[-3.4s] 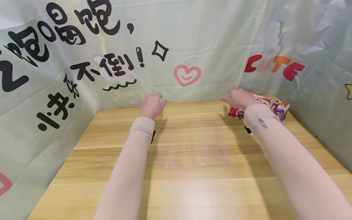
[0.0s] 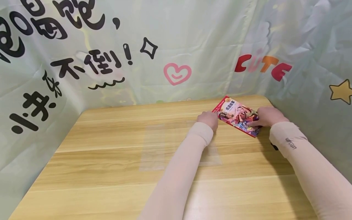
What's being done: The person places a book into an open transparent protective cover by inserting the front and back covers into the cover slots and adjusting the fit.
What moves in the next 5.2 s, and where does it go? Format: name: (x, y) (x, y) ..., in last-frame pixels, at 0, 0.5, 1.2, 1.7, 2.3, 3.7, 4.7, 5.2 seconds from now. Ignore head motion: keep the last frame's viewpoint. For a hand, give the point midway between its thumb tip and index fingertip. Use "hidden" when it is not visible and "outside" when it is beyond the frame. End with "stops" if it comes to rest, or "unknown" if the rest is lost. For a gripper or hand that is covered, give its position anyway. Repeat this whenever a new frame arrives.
colorful red storybook: (240, 116) (236, 116) (233, 117) (230, 119) (230, 119) (229, 119) (231, 118) (232, 116)
left hand: (218, 120) (215, 122) (211, 120) (209, 118) (211, 115) (213, 115) (216, 106) (215, 102)
right hand: (258, 125) (256, 126) (250, 127) (248, 128) (253, 128) stops

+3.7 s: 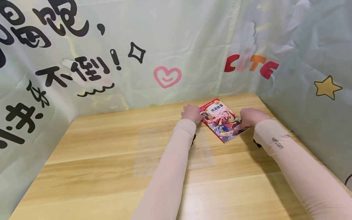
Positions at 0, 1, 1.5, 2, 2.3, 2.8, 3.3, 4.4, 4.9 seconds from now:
colorful red storybook: (221, 119) (222, 118) (223, 116) (227, 112) (229, 110) (226, 109) (221, 108) (206, 112) (201, 117)
left hand: (205, 116) (207, 107) (206, 103) (211, 97) (214, 95) (210, 92) (204, 91) (185, 97) (180, 100)

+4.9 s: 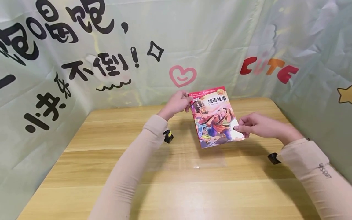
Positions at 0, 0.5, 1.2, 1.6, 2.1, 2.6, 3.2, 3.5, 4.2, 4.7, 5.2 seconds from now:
colorful red storybook: (215, 117) (208, 125) (205, 135) (205, 140) stops
left hand: (195, 99) (190, 104) (188, 115) (188, 120) (187, 126) (187, 126) (187, 127) (187, 127) (186, 128) (188, 131) (178, 135)
right hand: (243, 133) (235, 142) (230, 152) (230, 156) (228, 158) (228, 159) (229, 159) (229, 159) (229, 159) (226, 150) (223, 143)

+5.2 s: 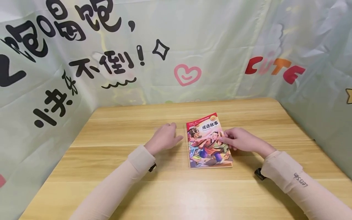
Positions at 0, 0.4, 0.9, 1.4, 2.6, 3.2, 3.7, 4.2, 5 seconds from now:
colorful red storybook: (208, 141) (209, 140) (209, 141) (209, 140) (205, 143) (204, 143) (204, 143) (202, 143) (199, 143)
transparent plastic book cover: (183, 147) (183, 147) (183, 147) (183, 147) (181, 147) (179, 146) (177, 146) (174, 145) (169, 144)
left hand: (182, 133) (176, 144) (172, 144) (172, 145) (175, 142) (175, 146) (175, 146) (175, 142) (175, 142)
right hand: (227, 143) (226, 143) (227, 142) (224, 138) (197, 126) (188, 132) (187, 135) (188, 137) (182, 143)

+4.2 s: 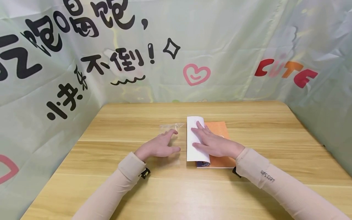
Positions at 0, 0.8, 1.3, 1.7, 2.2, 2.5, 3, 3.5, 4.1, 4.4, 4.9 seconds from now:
colorful red storybook: (210, 143) (207, 143) (205, 143) (206, 143) (206, 143) (205, 143) (204, 143) stops
transparent plastic book cover: (181, 144) (176, 143) (175, 143) (175, 144) (175, 143) (175, 143) (174, 145) (171, 146) stops
left hand: (183, 141) (183, 141) (183, 141) (182, 142) (181, 143) (181, 143) (181, 143) (179, 147) (178, 147) stops
right hand: (196, 136) (190, 142) (187, 143) (187, 144) (188, 143) (187, 143) (185, 142) (185, 135) (197, 139) stops

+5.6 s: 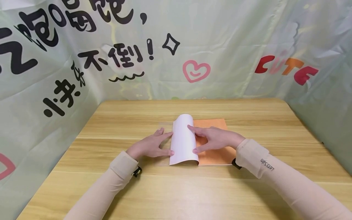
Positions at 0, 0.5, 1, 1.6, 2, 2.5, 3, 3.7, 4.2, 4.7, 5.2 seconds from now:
colorful red storybook: (200, 141) (198, 141) (197, 141) (195, 141) (193, 141) stops
right hand: (194, 139) (193, 142) (192, 141) (189, 143) (187, 144) (184, 146) (191, 145) (196, 143) (221, 130) (219, 126) (218, 125)

